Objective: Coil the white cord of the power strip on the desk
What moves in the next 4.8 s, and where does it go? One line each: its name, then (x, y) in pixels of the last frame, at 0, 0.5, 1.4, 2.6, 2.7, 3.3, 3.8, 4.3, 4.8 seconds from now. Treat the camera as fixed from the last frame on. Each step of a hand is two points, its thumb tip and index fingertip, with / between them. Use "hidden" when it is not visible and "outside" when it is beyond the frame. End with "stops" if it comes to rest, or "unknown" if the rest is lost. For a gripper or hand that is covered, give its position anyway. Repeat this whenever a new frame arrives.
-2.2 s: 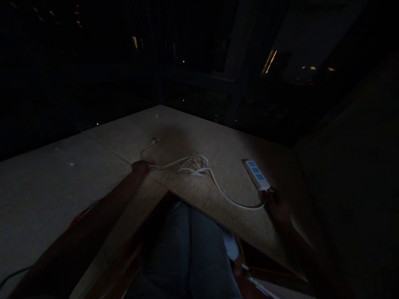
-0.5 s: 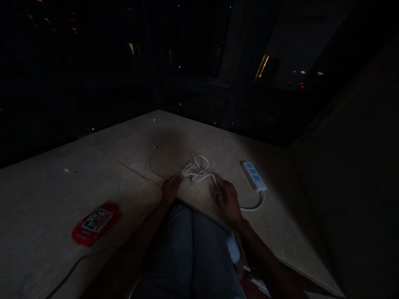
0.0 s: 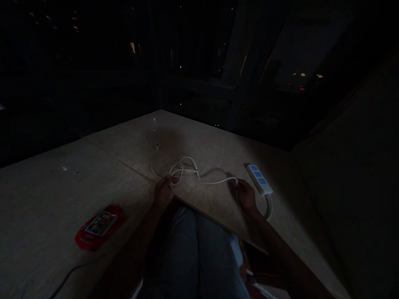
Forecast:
white power strip with cord: (203, 180) (204, 179) (206, 185) (201, 184) (202, 185) (209, 184) (208, 183) (207, 183) (212, 183)
left hand: (170, 175)/(173, 180) (153, 176)/(157, 179) (188, 185)/(189, 186) (183, 186)/(179, 187) (181, 184)/(176, 187) (178, 180)/(175, 178) (162, 178)/(160, 177) (160, 179)/(164, 176) (186, 179)/(198, 179)

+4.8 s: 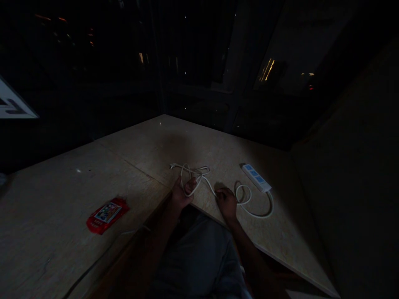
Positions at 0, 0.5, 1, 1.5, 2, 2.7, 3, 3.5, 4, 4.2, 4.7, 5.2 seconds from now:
white power strip with cord: (207, 181) (199, 182) (194, 182) (199, 180) (219, 181) (230, 178) (225, 184) (221, 189) (219, 187) (224, 185) (239, 184) (246, 178)
left hand: (183, 177)/(194, 177) (187, 186)/(187, 185) (192, 183)/(193, 191) (190, 184)/(189, 184) (191, 167)/(194, 162) (202, 160)/(203, 156) (210, 157)/(210, 154) (192, 179)/(187, 174) (200, 190)/(197, 186) (199, 187)/(197, 183) (217, 171)/(214, 171) (228, 166)/(228, 168)
right hand: (221, 194)/(216, 192) (209, 169)/(203, 166) (179, 171)/(179, 171) (207, 101)/(208, 97) (284, 176)/(288, 172) (281, 219)/(278, 215) (235, 214)/(236, 209) (254, 207)/(252, 199) (280, 214)/(281, 203) (308, 225)/(299, 209) (332, 235)/(332, 221) (276, 188)/(278, 180)

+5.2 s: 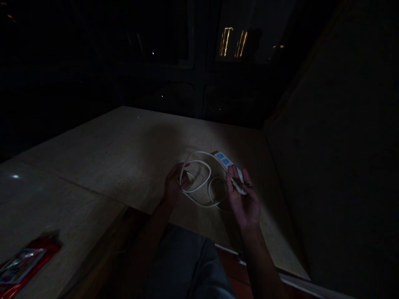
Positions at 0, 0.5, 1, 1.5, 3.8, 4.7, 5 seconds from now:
white power strip with cord: (209, 176) (213, 182) (217, 189) (213, 191) (200, 186) (198, 184) (193, 185)
left hand: (185, 166)/(188, 167) (198, 170)/(193, 177) (212, 193)/(210, 193) (203, 176)/(197, 184) (173, 195)/(171, 189) (173, 203)/(179, 197) (172, 196)/(172, 193)
right hand: (243, 183)/(245, 172) (265, 201)/(271, 187) (243, 179)/(237, 169) (239, 199)/(228, 181) (219, 203)/(224, 198) (262, 165)/(266, 166) (275, 166)/(280, 165)

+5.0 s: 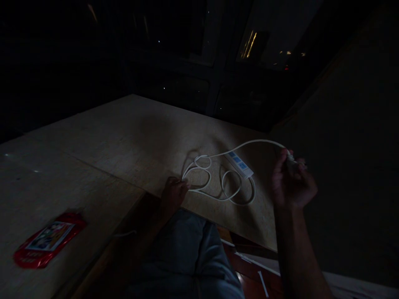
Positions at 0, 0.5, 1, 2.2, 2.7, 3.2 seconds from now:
left hand: (189, 186)/(187, 183) (198, 182)/(192, 176) (202, 183)/(202, 171) (175, 173)/(173, 172) (164, 158)/(166, 157) (170, 160)/(170, 157)
right hand: (297, 165)/(302, 164) (297, 154)/(304, 150) (240, 143)/(241, 145) (288, 157)/(285, 161) unknown

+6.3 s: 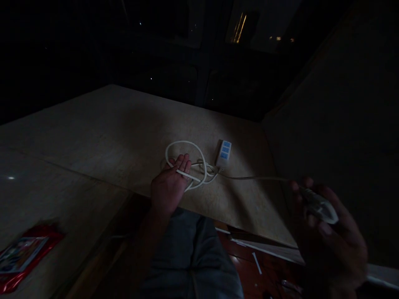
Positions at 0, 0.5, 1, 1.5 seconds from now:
white power strip with cord: (204, 169) (212, 175) (210, 178) (205, 176)
left hand: (178, 169)/(177, 163) (214, 196)/(222, 182) (195, 181)/(198, 180) (179, 173)/(181, 175)

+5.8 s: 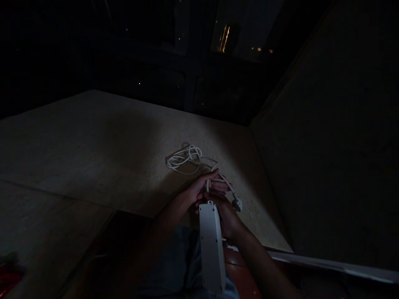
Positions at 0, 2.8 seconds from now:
white power strip with cord: (208, 199) (209, 186)
left hand: (217, 168)/(225, 180) (203, 190)/(207, 193)
right hand: (203, 193)/(199, 196) (226, 211)/(221, 210)

